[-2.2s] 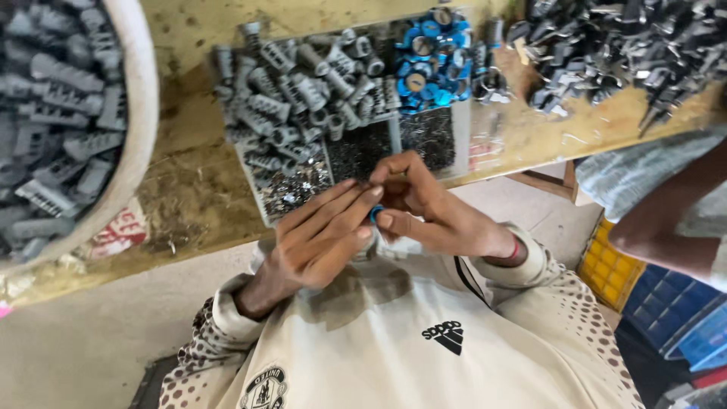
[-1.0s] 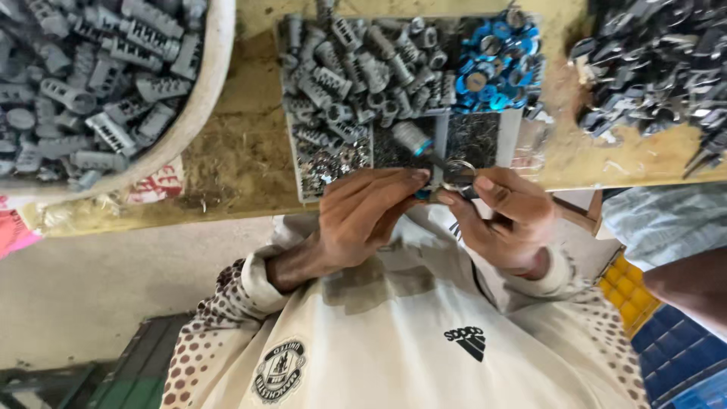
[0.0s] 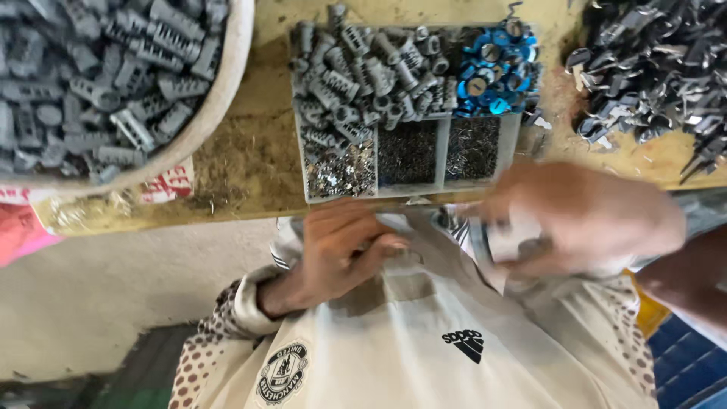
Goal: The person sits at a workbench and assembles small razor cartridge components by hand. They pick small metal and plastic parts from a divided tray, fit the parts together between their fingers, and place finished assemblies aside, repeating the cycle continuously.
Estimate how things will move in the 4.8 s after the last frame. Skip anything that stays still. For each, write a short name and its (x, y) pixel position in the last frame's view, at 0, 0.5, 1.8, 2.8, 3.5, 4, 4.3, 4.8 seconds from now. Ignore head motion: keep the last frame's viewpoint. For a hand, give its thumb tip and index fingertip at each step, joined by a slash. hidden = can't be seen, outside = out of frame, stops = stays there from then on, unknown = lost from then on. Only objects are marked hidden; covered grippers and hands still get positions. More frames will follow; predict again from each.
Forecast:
tiny metal shutter plate: hidden hidden (423, 186) (409, 213) (427, 205) (423, 204) (422, 199) (414, 215)
left hand: (403, 235)/(399, 226) (339, 187)/(337, 182) (403, 196)/(416, 178) (403, 215)/(407, 204) (416, 206)/(421, 194) (413, 205)/(418, 193) (411, 206)/(417, 195) (406, 219)/(411, 215)
right hand: (462, 227)/(456, 170) (424, 183)/(416, 162) (431, 187)/(416, 190) (490, 166)/(495, 160) (431, 206)/(440, 197) (430, 207)/(436, 195) (424, 201)/(445, 190) (446, 132)/(456, 110)

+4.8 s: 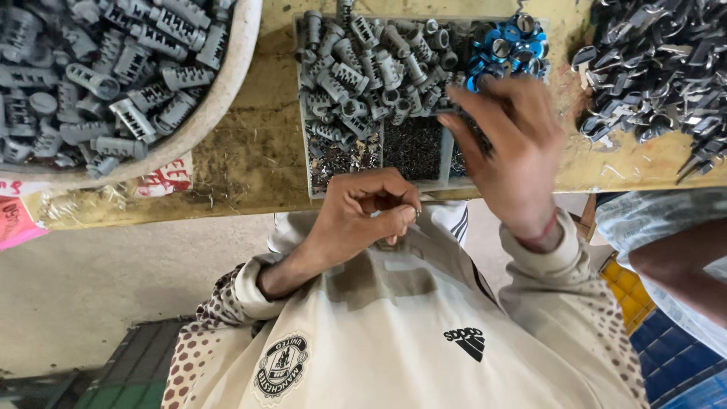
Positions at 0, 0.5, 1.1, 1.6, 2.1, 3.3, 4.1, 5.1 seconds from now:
grey slotted lock barrel: hidden (444, 199) (435, 184) (421, 199) (424, 192) (431, 205) hidden hidden
blue round cap: hidden hidden hidden hidden (509, 103) (442, 207) hidden hidden
key ring with black keys: hidden hidden hidden hidden hidden (566, 115) (491, 149) hidden
tiny metal shutter plate: (417, 211) (432, 209) hidden hidden hidden hidden hidden hidden
left hand: (409, 215)/(414, 211) (419, 212)/(423, 207) (416, 198)/(408, 200) (415, 218)/(417, 206) (421, 209)/(424, 199) (444, 216)/(443, 191) (409, 247)/(405, 235) (354, 185)/(357, 168)
right hand: (451, 128)/(462, 105) (448, 195)/(449, 161) (443, 200)/(428, 186) (487, 122)/(487, 106) (502, 113)/(511, 97) (556, 138)/(580, 118) (503, 169)/(515, 133) (424, 164)/(424, 156)

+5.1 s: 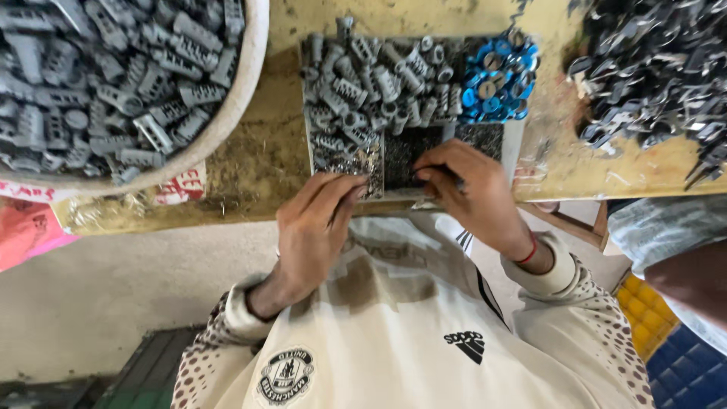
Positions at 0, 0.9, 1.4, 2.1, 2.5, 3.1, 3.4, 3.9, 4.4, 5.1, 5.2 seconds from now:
grey slotted lock barrel: hidden hidden hidden hidden hidden hidden hidden hidden (452, 136) (431, 203) (426, 198)
tiny metal shutter plate: hidden (426, 186) (419, 191) (414, 204) (415, 213) (423, 217) (427, 200) (428, 211) (413, 223) (422, 208) hidden
left hand: (358, 194)/(361, 178) (413, 191)/(414, 178) (405, 196)/(406, 182) (406, 213)/(410, 200) (408, 215)/(412, 204) (417, 220)/(421, 210) (420, 206)/(425, 198) (416, 212)/(417, 202) (408, 227)/(411, 223) (417, 211)/(413, 209) (415, 212)/(409, 211)
right hand: (427, 174)/(426, 166) (439, 179)/(425, 186) (430, 187)/(416, 196) (427, 200)/(430, 179) (479, 174)/(484, 169) (493, 173)/(498, 169) (437, 206)/(450, 198) (429, 212)/(439, 206) (440, 158)/(451, 138) (439, 199)/(433, 185) (441, 194)/(429, 185)

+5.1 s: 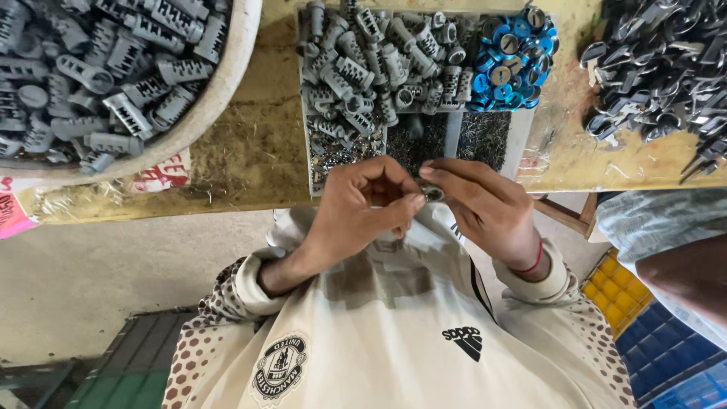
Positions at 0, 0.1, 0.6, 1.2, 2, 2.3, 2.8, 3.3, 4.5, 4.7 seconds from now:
grey slotted lock barrel: (432, 192) (428, 187) (441, 200) (429, 193) (414, 205) (422, 213) (414, 191) (421, 197) hidden hidden
blue round cap: hidden hidden hidden (482, 167) (421, 206) (429, 215) (427, 193) (431, 197) hidden hidden
key ring with black keys: hidden hidden hidden hidden hidden hidden (607, 110) (472, 188) hidden hidden
left hand: (418, 201)/(413, 199) (416, 201)/(409, 200) (427, 210)/(423, 187) (422, 213)/(423, 205) (414, 208)/(410, 203) (422, 218)/(423, 201) (422, 202)/(426, 178) (425, 203)/(427, 180) (347, 175)/(343, 169) (351, 181)/(346, 172)
right hand: (439, 187)/(436, 174) (443, 183)/(432, 174) (425, 202)/(438, 178) (523, 157)/(496, 140) (432, 214)/(443, 191) (484, 177)/(483, 153) (596, 108)/(613, 109) (452, 193)/(496, 182) (431, 175)/(430, 159) (429, 173)/(438, 161)

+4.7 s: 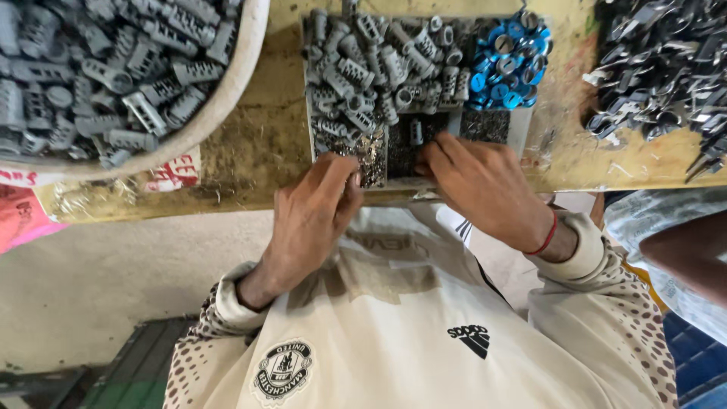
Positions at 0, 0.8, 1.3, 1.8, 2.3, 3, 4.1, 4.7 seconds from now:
tiny metal shutter plate: hidden hidden (432, 178) (423, 184) (419, 193) (414, 199) (427, 200) (417, 222)
left hand: (355, 183)/(350, 174) (407, 183)/(417, 167) (418, 186)/(424, 166) (414, 189)/(415, 174) (412, 197)/(412, 187) (408, 206)/(410, 197) (418, 202)/(423, 196) (411, 224)/(415, 218)
right hand: (432, 175)/(440, 162) (450, 165)/(440, 169) (442, 172)/(420, 181) (433, 176)/(437, 169) (432, 188)/(431, 170) (425, 201)/(435, 178) (437, 206)/(445, 197) (425, 217)/(431, 201)

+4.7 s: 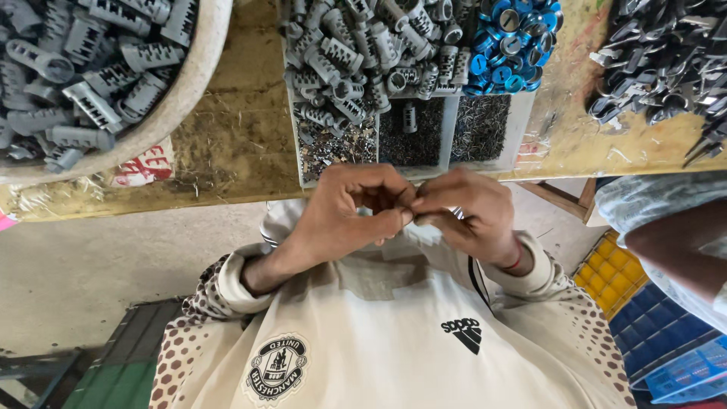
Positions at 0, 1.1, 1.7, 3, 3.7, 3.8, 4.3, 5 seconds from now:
grey slotted lock barrel: (409, 118) (423, 186) (423, 174) (420, 190) (418, 210) (417, 209) (422, 216) (418, 200)
blue round cap: hidden hidden hidden (427, 192) (425, 214) (426, 214) (430, 221) (428, 203)
key ring with black keys: hidden hidden hidden hidden hidden hidden (587, 97) (622, 107)
tiny metal shutter plate: (410, 211) (414, 189) hidden hidden hidden hidden hidden hidden
left hand: (403, 214)/(407, 208) (407, 194)/(402, 192) (409, 188)/(403, 180) (406, 207)/(404, 206) (418, 223)/(423, 199) (418, 223)/(425, 196) (424, 232)/(434, 203) (422, 213)/(433, 188)
right hand: (418, 205)/(425, 189) (434, 179)/(425, 169) (437, 182)/(422, 171) (442, 201)/(447, 175) (618, 74)/(625, 72) (609, 95)/(611, 90) (570, 87)/(590, 79) (628, 109)/(626, 105)

